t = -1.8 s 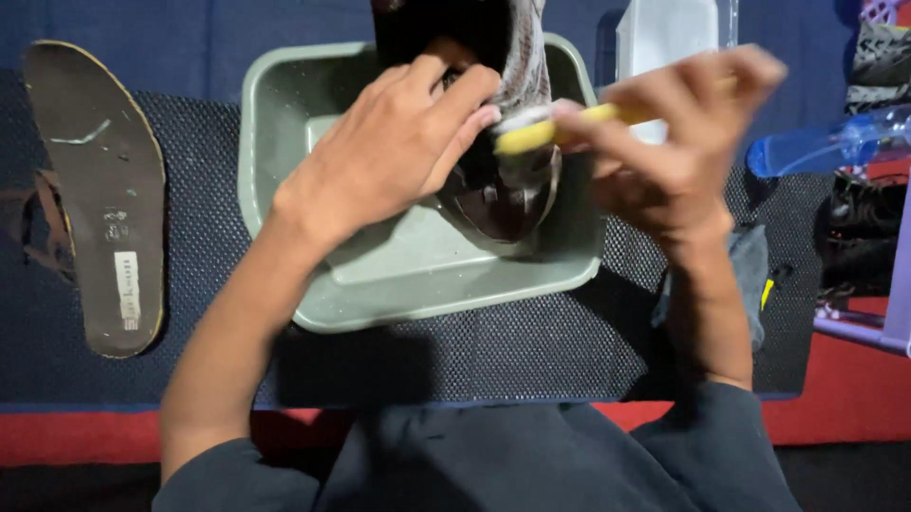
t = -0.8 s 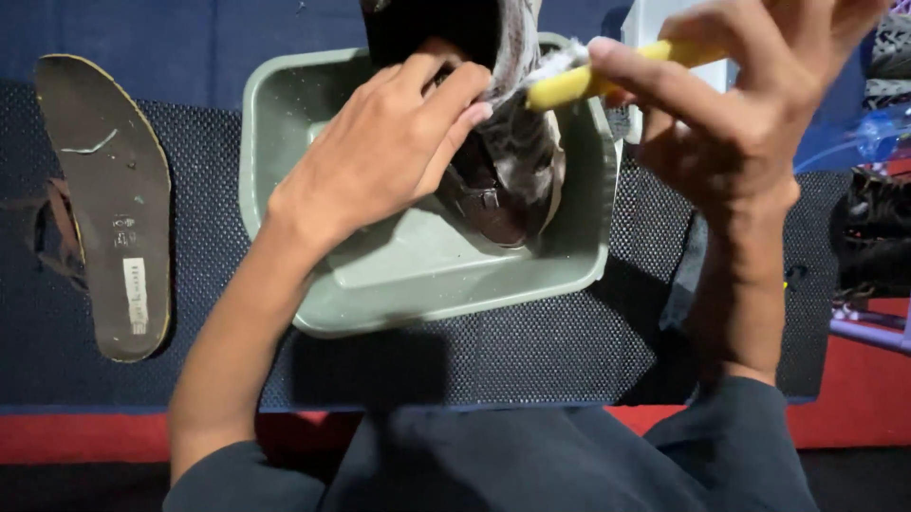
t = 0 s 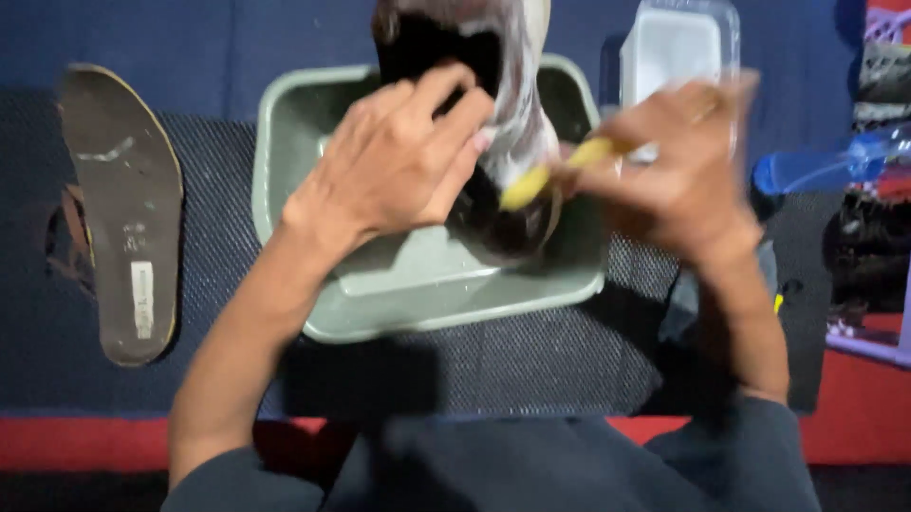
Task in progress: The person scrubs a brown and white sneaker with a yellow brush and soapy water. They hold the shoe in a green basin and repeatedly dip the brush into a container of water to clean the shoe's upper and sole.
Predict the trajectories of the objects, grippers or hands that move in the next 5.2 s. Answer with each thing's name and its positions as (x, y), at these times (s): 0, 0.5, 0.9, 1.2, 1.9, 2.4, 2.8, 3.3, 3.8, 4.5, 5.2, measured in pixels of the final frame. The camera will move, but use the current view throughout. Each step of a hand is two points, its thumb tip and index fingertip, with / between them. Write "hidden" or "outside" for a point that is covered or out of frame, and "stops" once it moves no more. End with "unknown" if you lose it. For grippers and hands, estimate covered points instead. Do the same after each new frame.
brown and white sneaker: (498, 108) (494, 111) (502, 119) (503, 128) (503, 126) (500, 115) (495, 119) (489, 128) (473, 131) (477, 132) (500, 139)
yellow brush: (587, 156) (613, 179) (731, 154) (724, 150) (740, 142) (750, 148) (732, 145) (781, 147) (734, 147) (566, 71) (598, 163)
left hand: (482, 144)/(477, 118) (476, 130)/(459, 113) (473, 139)/(467, 108) (471, 139)/(462, 115) (481, 135)/(466, 119) (472, 139)/(461, 130) (472, 139)/(460, 129) (450, 140)/(427, 131) (424, 140)/(374, 138) (431, 137)/(384, 141) (468, 140)/(455, 123)
right hand: (531, 181)/(542, 181) (605, 174)/(576, 170) (732, 148)/(747, 131) (720, 165)/(715, 158) (737, 156)/(738, 134) (746, 152)/(760, 134) (729, 153)/(739, 134) (752, 148)/(766, 129) (719, 154)/(729, 127) (659, 82)/(571, 89) (612, 157)/(555, 192)

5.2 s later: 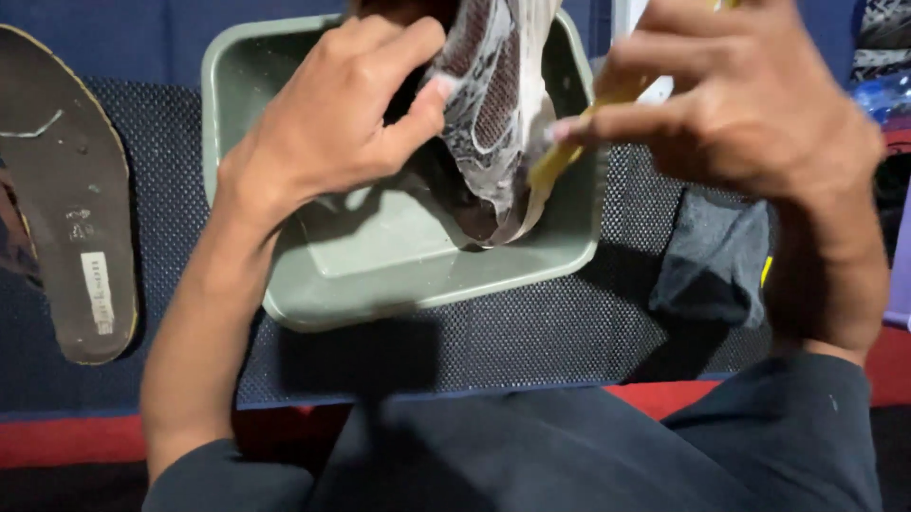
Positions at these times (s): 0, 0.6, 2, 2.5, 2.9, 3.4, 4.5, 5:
brown and white sneaker: (484, 88) (498, 87) (497, 88) (501, 76) (500, 69) (498, 68) stops
yellow brush: (595, 114) (616, 143) (560, 183) (559, 192) (570, 171) (572, 110) (577, 76) (631, 40)
left hand: (447, 91)/(431, 70) (468, 90)/(453, 73) (484, 99)/(460, 78) (480, 98)/(464, 85) (481, 98)/(464, 83) (471, 94)/(459, 82) (457, 94)/(457, 71) (454, 91)/(449, 69)
right hand: (611, 107)/(547, 149) (566, 175)/(565, 189) (515, 170)/(536, 189) (526, 178)/(539, 200) (531, 149)/(540, 166) (559, 85)/(516, 106) (584, 73)/(544, 72) (620, 77)/(581, 64)

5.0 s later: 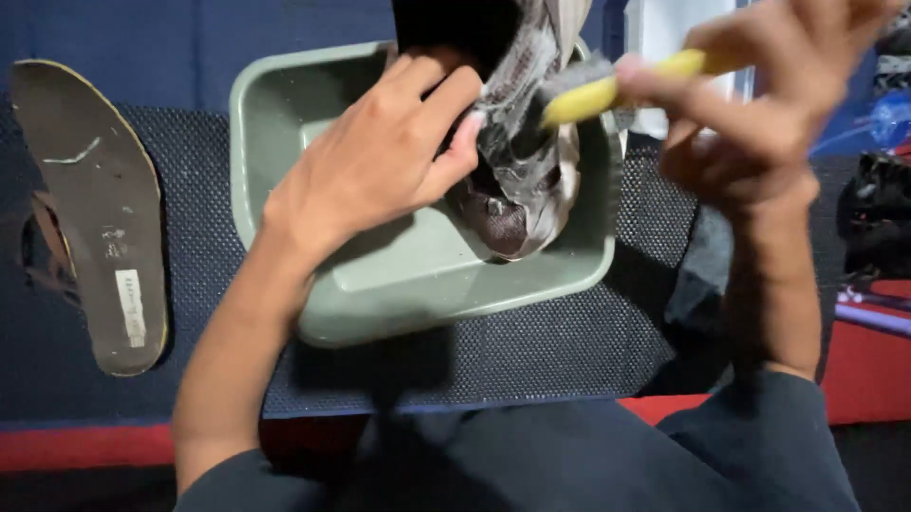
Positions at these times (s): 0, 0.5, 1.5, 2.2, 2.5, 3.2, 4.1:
brown and white sneaker: (510, 102) (501, 84) (492, 93) (487, 98) (480, 113) (492, 100) (504, 108)
yellow brush: (641, 81) (617, 83) (622, 64) (610, 68) (590, 83) (600, 163) (621, 204)
left hand: (470, 129)/(465, 108) (461, 131)/(457, 110) (446, 139)/(438, 122) (434, 135)/(416, 132) (435, 136)/(414, 130) (440, 138)/(427, 129) (465, 139)/(461, 115)
right hand: (630, 116)/(592, 103) (612, 60)/(647, 55) (613, 69)/(592, 59) (613, 136)/(573, 83) (605, 79)/(589, 64) (566, 157)/(551, 155) (584, 194)/(582, 193)

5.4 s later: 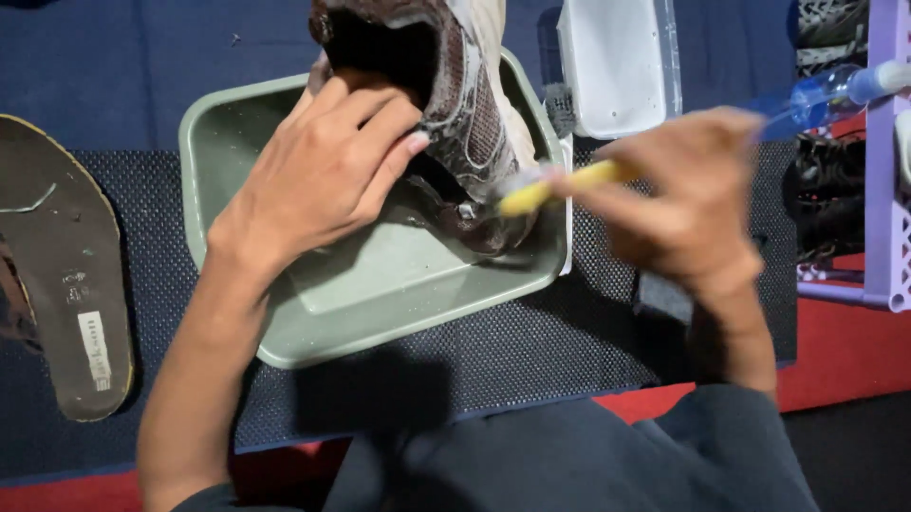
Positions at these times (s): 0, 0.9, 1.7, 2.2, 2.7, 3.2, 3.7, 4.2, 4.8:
yellow brush: (591, 175) (657, 123) (668, 122) (666, 127) (665, 124) (656, 134) (662, 131) (675, 124) (667, 124)
right hand: (592, 170)/(549, 167) (661, 141)/(659, 95) (663, 144)/(672, 87) (663, 144)/(678, 94) (664, 148)/(666, 101) (667, 147)/(661, 108) (670, 147)/(670, 100) (663, 141)/(671, 98) (661, 140)/(670, 97)

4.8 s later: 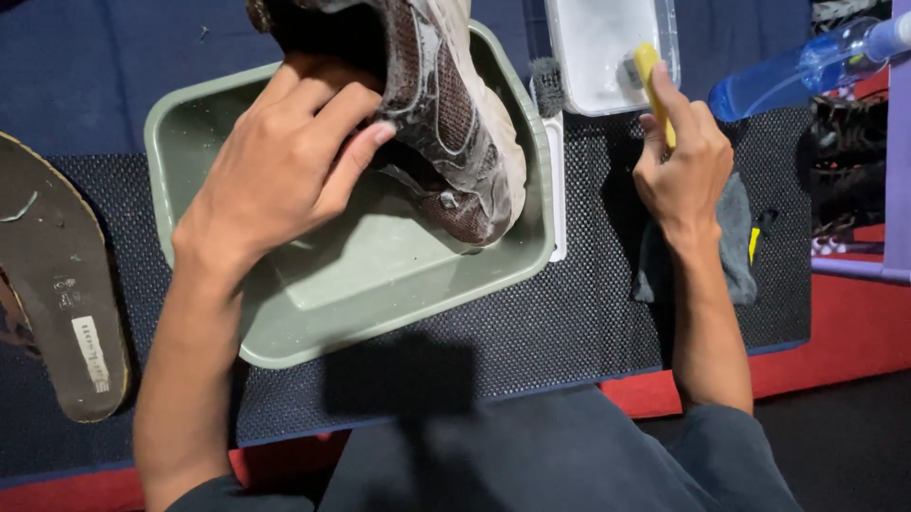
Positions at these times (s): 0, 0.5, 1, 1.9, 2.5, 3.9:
yellow brush: (659, 100) (656, 98) (649, 97) (653, 99) (656, 101) (657, 126)
right hand: (654, 117)/(660, 70) (654, 115)/(662, 67) (651, 116)/(652, 71) (651, 117)/(674, 55) (649, 117)/(673, 55) (642, 153)/(677, 103)

